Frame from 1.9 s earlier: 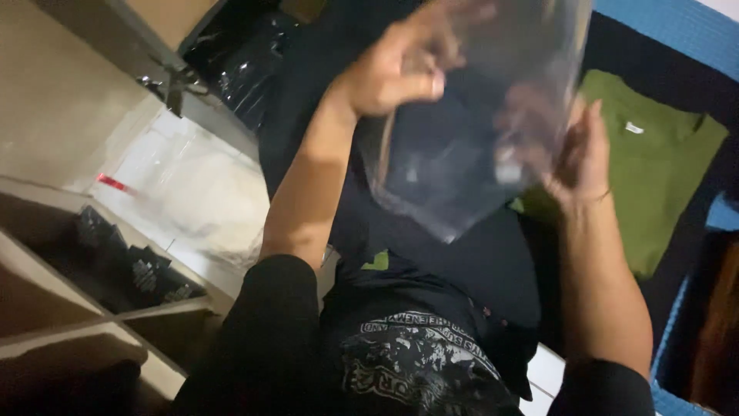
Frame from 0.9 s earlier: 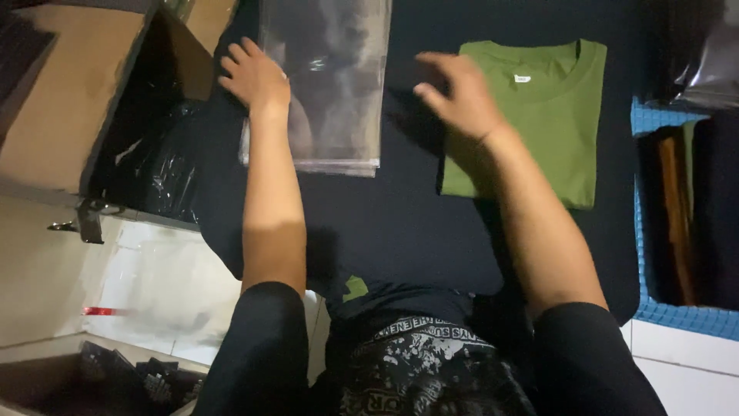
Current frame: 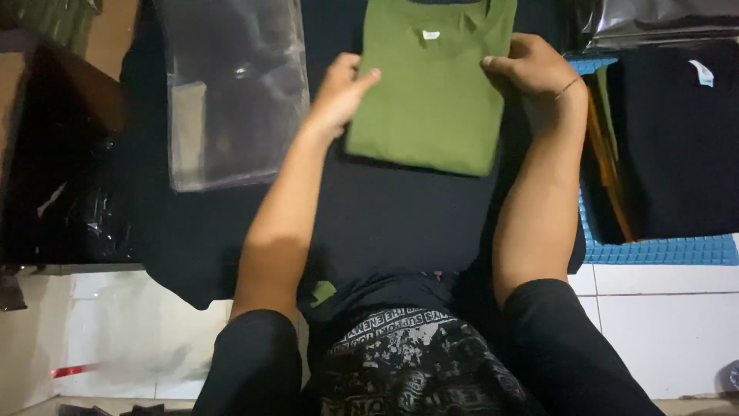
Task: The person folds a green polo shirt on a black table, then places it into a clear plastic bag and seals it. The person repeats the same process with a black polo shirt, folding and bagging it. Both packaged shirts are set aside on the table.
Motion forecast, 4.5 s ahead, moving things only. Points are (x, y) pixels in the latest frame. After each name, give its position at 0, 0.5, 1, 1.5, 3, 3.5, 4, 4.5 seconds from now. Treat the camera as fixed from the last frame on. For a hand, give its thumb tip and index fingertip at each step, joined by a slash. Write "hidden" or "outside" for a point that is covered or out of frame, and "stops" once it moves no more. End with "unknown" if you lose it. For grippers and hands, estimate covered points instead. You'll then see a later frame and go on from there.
folded green shirt: (430, 87) (408, 97) (417, 100) (419, 104) (424, 117) (409, 117) (423, 111) (428, 93)
left hand: (377, 75)/(369, 65) (359, 121)/(331, 110) (335, 75)/(329, 69) (357, 116)/(328, 71) (396, 57)/(390, 24) (370, 134)/(347, 99) (400, 135)/(402, 121) (387, 125)/(399, 95)
right hand: (484, 63)/(490, 68) (446, 41)/(470, 27) (482, 80)/(499, 85) (464, 69)/(479, 65) (476, 193)/(510, 178) (450, 122)/(482, 118) (474, 99)/(497, 63) (429, 158)/(440, 111)

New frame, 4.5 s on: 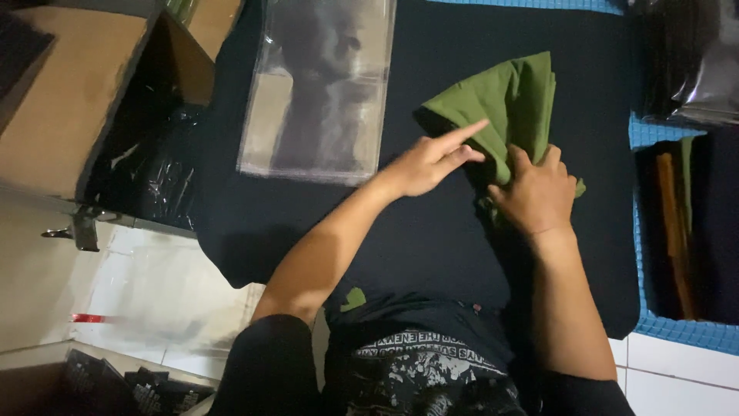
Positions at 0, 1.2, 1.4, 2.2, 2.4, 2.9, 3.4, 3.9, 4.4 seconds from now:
folded green shirt: (512, 127) (515, 118) (494, 125) (457, 137) (453, 138) (472, 119) (498, 106) (545, 102) (464, 124)
single clear plastic bag: hidden (334, 61) (346, 57) (403, 61) (404, 61) (427, 65) (488, 80) (519, 96) (457, 115)
left hand: (468, 150)/(484, 124) (324, 117)/(322, 113) (361, 115)/(355, 100) (383, 116)/(403, 95) (392, 111)/(404, 100) (423, 123)/(435, 111) (484, 140)/(505, 129) (426, 130)/(435, 141) (421, 114)/(445, 94)
right hand: (491, 189)/(513, 147) (518, 172)/(519, 144) (512, 186)/(508, 160) (494, 185)/(484, 161) (490, 187)/(482, 159) (494, 182)/(487, 151) (505, 172)/(507, 151) (537, 185)/(546, 140) (487, 185)/(485, 156)

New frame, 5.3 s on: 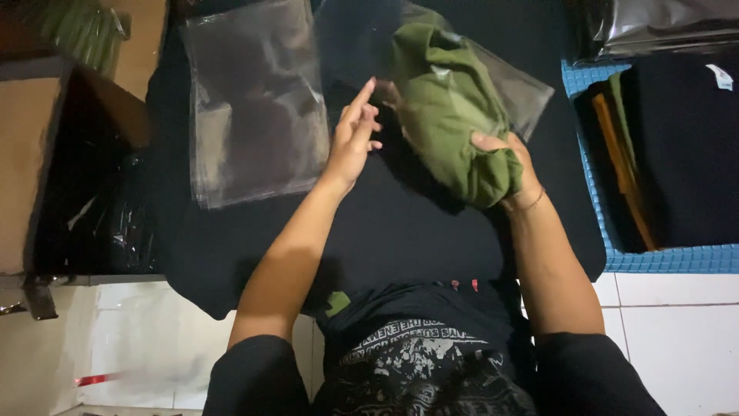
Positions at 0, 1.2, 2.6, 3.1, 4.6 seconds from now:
folded green shirt: (453, 112) (418, 112) (339, 93) (406, 71) (447, 111)
single clear plastic bag: (439, 87) (424, 95) (363, 122) (441, 95) (484, 121)
left hand: (368, 109)/(371, 85) (353, 114)/(356, 84) (275, 111)/(309, 76) (232, 99)/(255, 67) (369, 120)/(368, 103)
right hand: (457, 128)/(457, 119) (434, 152)/(433, 142) (394, 173)/(391, 128) (439, 115)/(430, 86) (500, 114)/(490, 109)

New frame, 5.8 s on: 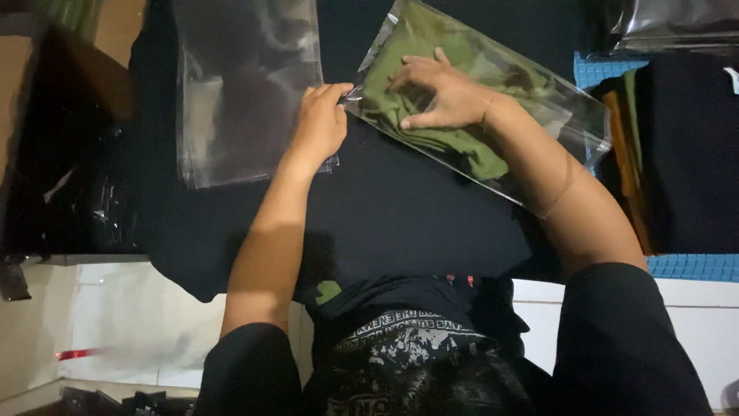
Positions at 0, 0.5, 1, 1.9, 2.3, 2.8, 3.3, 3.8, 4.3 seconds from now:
folded green shirt: (450, 92) (443, 101) (442, 103) (430, 109) (428, 112) (424, 112) (421, 112) (428, 121) (434, 119)
single clear plastic bag: (476, 106) (472, 117) (469, 119) (454, 122) (447, 130) (446, 130) (445, 128) (447, 131) (446, 135)
left hand: (337, 105)/(350, 86) (336, 84)/(346, 79) (325, 86)/(336, 81) (304, 94)/(315, 86) (308, 94)/(318, 88) (299, 80)/(303, 68) (319, 98)/(326, 93) (346, 97)/(342, 75) (374, 118)/(366, 82)
right hand: (403, 124)/(393, 91) (396, 101)/(396, 105) (389, 115)/(385, 117) (359, 121)/(335, 98) (345, 120)/(327, 94) (363, 119)/(339, 100) (352, 126)/(339, 88) (376, 122)/(381, 54) (430, 151)/(454, 100)

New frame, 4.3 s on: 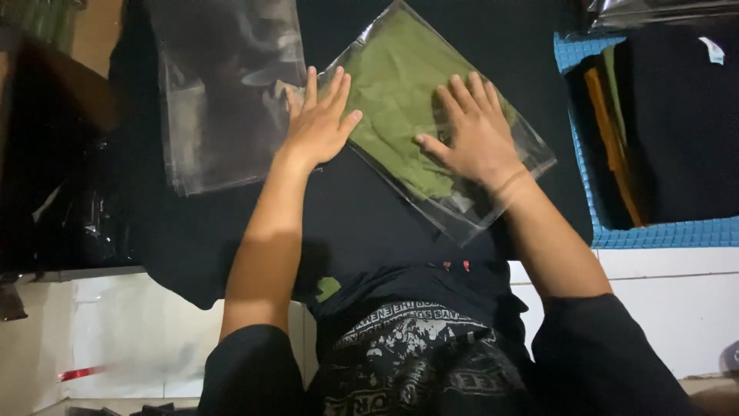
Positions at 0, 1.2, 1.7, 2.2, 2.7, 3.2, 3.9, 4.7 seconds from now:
folded green shirt: (416, 106) (430, 117) (422, 114) (419, 105) (411, 89) (399, 77) (405, 80) (449, 99)
single clear plastic bag: (430, 122) (435, 132) (435, 131) (430, 119) (421, 105) (410, 93) (415, 100) (454, 124)
left hand: (358, 111)/(347, 75) (368, 111)/(370, 79) (394, 139)/(384, 86) (397, 136)/(378, 87) (411, 193)/(366, 132) (390, 200)/(384, 170) (393, 214)/(385, 177) (393, 108)/(395, 89)
right hand: (415, 140)/(435, 87) (417, 228)/(393, 204) (420, 187)/(438, 121) (399, 186)/(420, 123) (408, 162)/(416, 116) (401, 143)/(392, 109) (507, 168)/(491, 166) (506, 86)/(512, 96)

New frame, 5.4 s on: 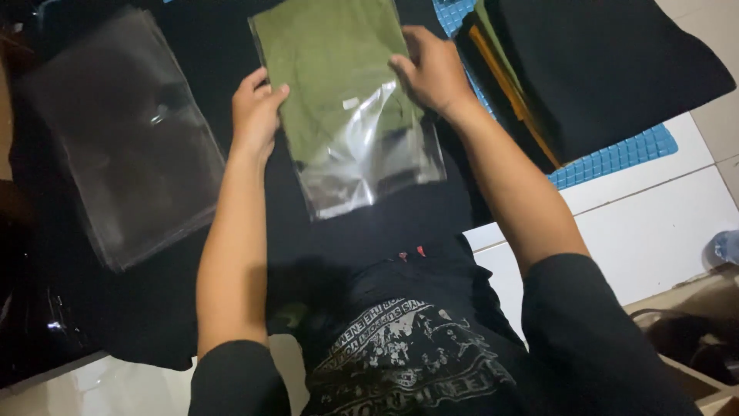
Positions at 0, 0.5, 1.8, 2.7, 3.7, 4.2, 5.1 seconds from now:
folded green shirt: (335, 72) (347, 6) outside stops
single clear plastic bag: (346, 98) (358, 30) (359, 14) stops
folded black shirt: (600, 55) (600, 55) (596, 51) (568, 89) (357, 126) (350, 129) (336, 114)
left hand: (287, 86)/(270, 67) (294, 16)/outside (357, 45)/(362, 28) (514, 105)/(511, 84) (261, 90)/(247, 86) (290, 170)/(273, 171) (273, 47)/(271, 24)

